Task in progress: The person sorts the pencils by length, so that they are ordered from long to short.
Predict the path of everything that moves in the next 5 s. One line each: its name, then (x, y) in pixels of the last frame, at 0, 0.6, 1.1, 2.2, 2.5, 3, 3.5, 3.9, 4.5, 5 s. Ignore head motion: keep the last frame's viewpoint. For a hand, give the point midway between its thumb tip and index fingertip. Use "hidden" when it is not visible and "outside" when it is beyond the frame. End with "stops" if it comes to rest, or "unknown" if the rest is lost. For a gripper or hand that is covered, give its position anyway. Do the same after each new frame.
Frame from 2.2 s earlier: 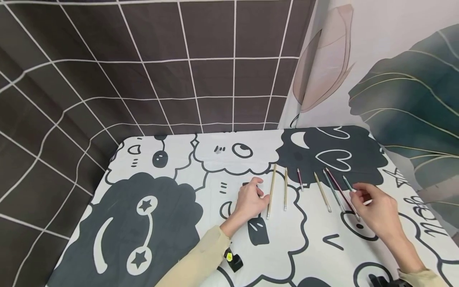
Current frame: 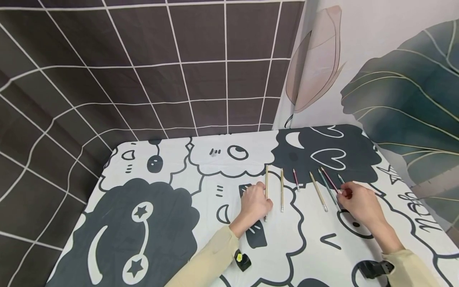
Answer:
long yellow pencil: (266, 192) (266, 193) (266, 193) (263, 188) (259, 188) (250, 189) (240, 190) (232, 190) (222, 192) (212, 194)
long red pencil: (337, 191) (338, 191) (339, 190) (331, 188) (326, 189) (315, 188) (298, 186) (288, 186) (276, 191) (273, 191)
left hand: (269, 196) (268, 195) (269, 195) (266, 193) (262, 192) (255, 193) (243, 194) (235, 193) (225, 195) (214, 197)
right hand: (346, 194) (345, 195) (347, 196) (339, 193) (333, 191) (321, 190) (305, 188) (294, 187) (283, 189) (280, 190)

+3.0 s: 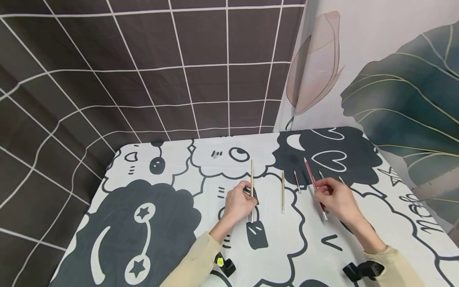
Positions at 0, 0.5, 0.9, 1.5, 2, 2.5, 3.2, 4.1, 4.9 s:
long yellow pencil: (252, 191) (242, 191) (234, 191) (224, 193) (214, 195) (206, 196) (203, 197) stops
long red pencil: (316, 188) (300, 186) (289, 186) (278, 191) (275, 191) (273, 193) (268, 193) (244, 199) (226, 199)
left hand: (256, 194) (245, 195) (236, 194) (226, 197) (215, 198) (207, 200) stops
right hand: (322, 191) (306, 189) (295, 188) (284, 190) (281, 191) (278, 192) (272, 193) (248, 201) (229, 200)

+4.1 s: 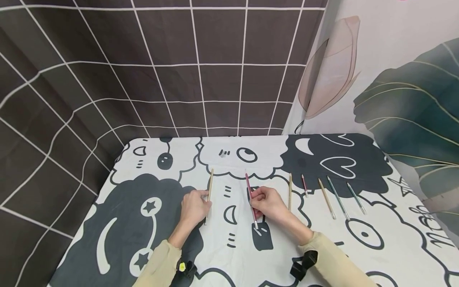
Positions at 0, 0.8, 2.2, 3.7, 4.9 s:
long red pencil: (251, 200) (232, 199) (215, 199) stops
right hand: (255, 202) (235, 200) (220, 203) stops

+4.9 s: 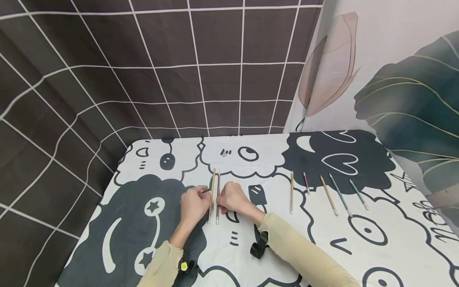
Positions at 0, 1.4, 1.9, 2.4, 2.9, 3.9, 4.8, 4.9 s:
left hand: (210, 191) (233, 191) (239, 193) (242, 194) (247, 195) (259, 196) (267, 197) (269, 197)
right hand: (222, 203) (239, 200) (258, 194) (281, 191) (300, 193) (320, 194) (332, 194) (334, 194)

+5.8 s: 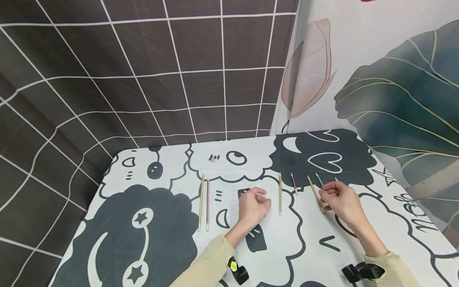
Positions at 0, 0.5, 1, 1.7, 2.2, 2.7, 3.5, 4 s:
long green pencil: (320, 180) (320, 180) (320, 180) (320, 180) (320, 180) (320, 180) (331, 189) (333, 190)
left hand: (272, 198) (277, 196) (281, 196) (283, 193) (284, 192) (284, 192) (283, 193) (282, 198)
right hand: (327, 192) (333, 191) (338, 191) (339, 191) (339, 191) (338, 192) stops

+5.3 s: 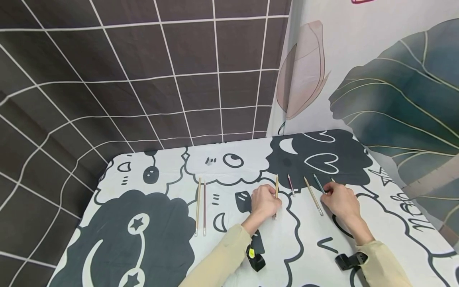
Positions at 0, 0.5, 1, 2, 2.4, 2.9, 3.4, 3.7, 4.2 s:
shorter yellow pencil: (276, 196) (276, 196) (276, 197) (272, 196) (268, 196) (265, 195) (262, 194) (260, 195) (255, 195)
long green pencil: (325, 194) (325, 193) (328, 194) (323, 194) (321, 193) (314, 192) (308, 193) (304, 194) (299, 194)
left hand: (279, 199) (279, 199) (279, 199) (274, 198) (272, 197) (268, 197) (265, 196) (263, 197) (258, 198)
right hand: (331, 195) (332, 195) (334, 195) (329, 194) (327, 194) (320, 193) (314, 194) (310, 194) (304, 194)

